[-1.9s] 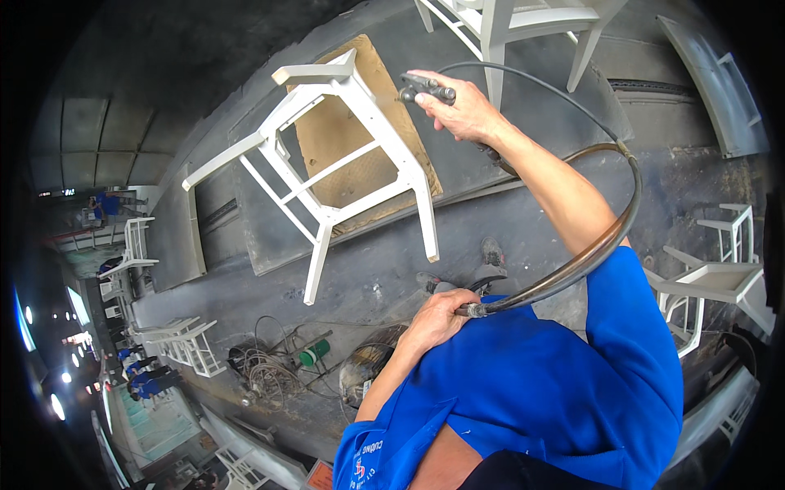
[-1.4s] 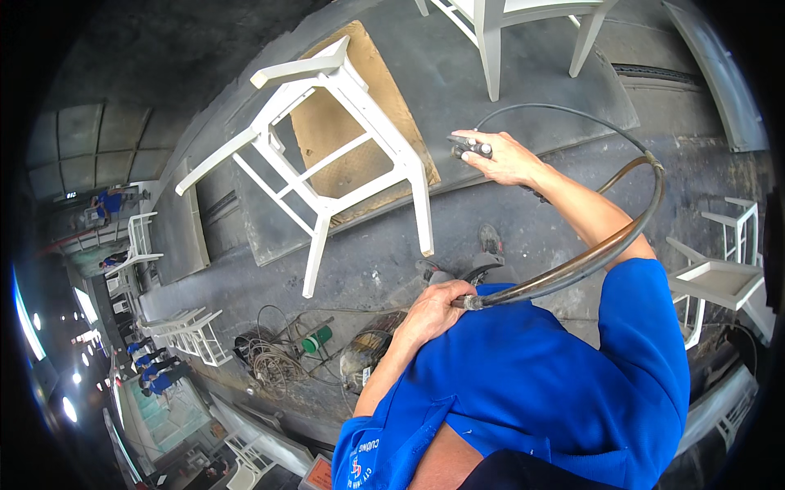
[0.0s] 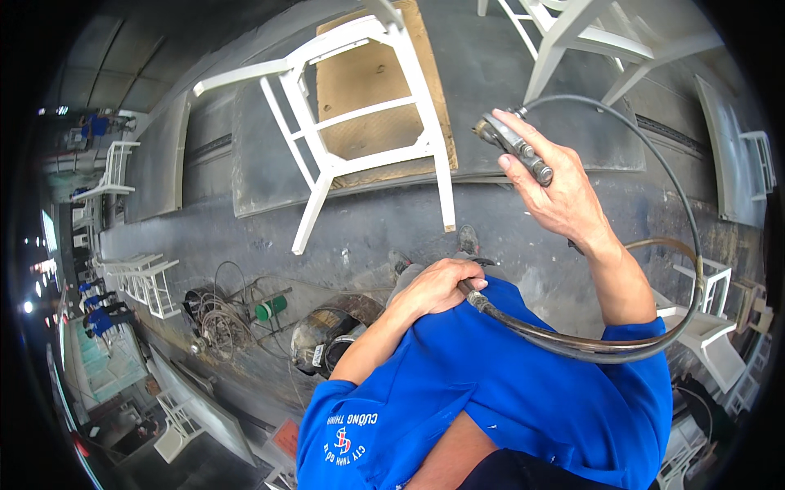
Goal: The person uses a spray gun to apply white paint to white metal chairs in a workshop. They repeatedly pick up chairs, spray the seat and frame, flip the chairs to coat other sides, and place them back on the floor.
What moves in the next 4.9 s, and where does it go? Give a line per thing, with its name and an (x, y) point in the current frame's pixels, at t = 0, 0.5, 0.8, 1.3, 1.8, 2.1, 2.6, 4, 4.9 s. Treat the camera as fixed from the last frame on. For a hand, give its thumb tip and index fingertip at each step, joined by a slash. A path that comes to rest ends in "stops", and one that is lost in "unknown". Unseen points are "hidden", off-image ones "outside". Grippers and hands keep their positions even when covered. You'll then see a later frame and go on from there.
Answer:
metal spray gun: (510, 145) (369, 161) (386, 122) (311, 93) (411, 209) (375, 230) (444, 235) (235, 193) (216, 202)
spray gun hoses: (601, 352) (526, 333) (489, 376) (442, 352) (422, 404) (418, 393) (437, 400) (218, 316) (183, 296)
left hand: (484, 284)/(480, 280) (420, 293)/(420, 289) (387, 299)/(388, 296) (347, 310)/(348, 309) (343, 313)/(345, 311) (339, 313)/(339, 311) (352, 306)/(354, 301) (207, 251)/(209, 247) (189, 231)/(192, 226)
right hand: (503, 159)/(496, 114) (362, 183)/(352, 136) (372, 134)/(379, 92) (297, 109)/(306, 74) (399, 217)/(413, 186) (366, 241)/(375, 212) (432, 240)/(451, 208) (233, 198)/(236, 177) (212, 203)/(223, 189)

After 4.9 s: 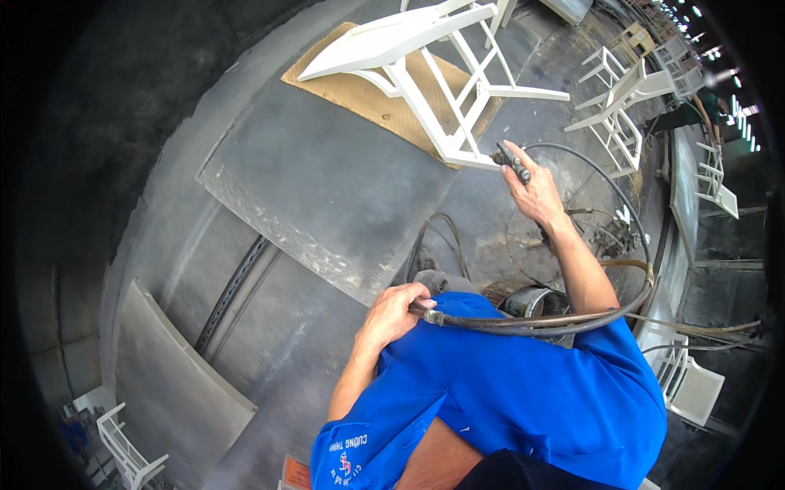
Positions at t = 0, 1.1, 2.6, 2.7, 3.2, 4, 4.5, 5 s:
metal spray gun: (510, 162) (508, 129) (547, 167) (550, 175) (557, 132) (510, 103) (514, 134) (501, 99)
spray gun hoses: (552, 326) (547, 331) (581, 316) (582, 317) (598, 288) (599, 248) (600, 249) (595, 243)
left hand: (433, 304)/(424, 300) (424, 312)/(418, 305) (450, 283)/(443, 277) (450, 283)/(444, 276) (468, 271)/(461, 267) (474, 272)/(466, 264) (476, 271)/(466, 264) (471, 266)/(459, 263)
right hand: (505, 168)/(505, 143) (499, 136)/(502, 108) (542, 173)/(544, 147) (545, 181)/(547, 155) (551, 139)/(552, 114) (505, 106)/(502, 86) (511, 141)/(504, 120) (499, 104)/(487, 75)

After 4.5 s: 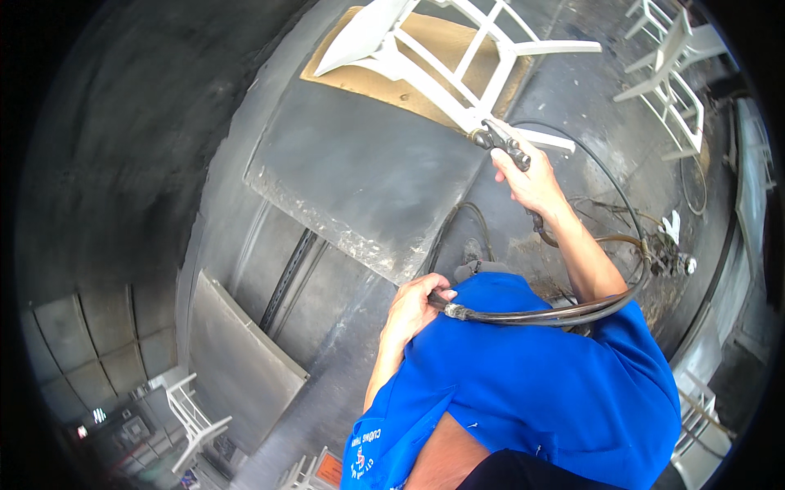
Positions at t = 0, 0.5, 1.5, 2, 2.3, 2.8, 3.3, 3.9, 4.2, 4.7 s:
metal spray gun: (500, 143) (446, 126) (482, 101) (503, 115) (521, 131) (468, 84) (608, 90) hidden hidden hidden
spray gun hoses: (564, 316) (560, 307) (564, 309) (563, 308) (574, 316) (553, 286) (566, 226) (555, 61) hidden hidden
white chair: (423, 51) (423, 51) (423, 51) (423, 51) (423, 51) (423, 51) (423, 51) (423, 51) (424, 43) (412, 20)
left hand: (454, 296)/(445, 288) (449, 291)/(440, 287) (440, 305)/(442, 282) (436, 306)/(440, 280) (441, 301)/(448, 275) (435, 262)/(438, 243) (456, 201)/(485, 184) (333, 71)/(347, 85) (344, 56)/(351, 59) (344, 42)/(344, 60)
right hand: (494, 155)/(491, 125) (440, 137)/(429, 95) (475, 110)/(473, 78) (496, 124)/(493, 96) (514, 138)/(513, 110) (463, 94)/(459, 56) (605, 102)/(616, 58) (598, 28)/(585, 10) outside outside

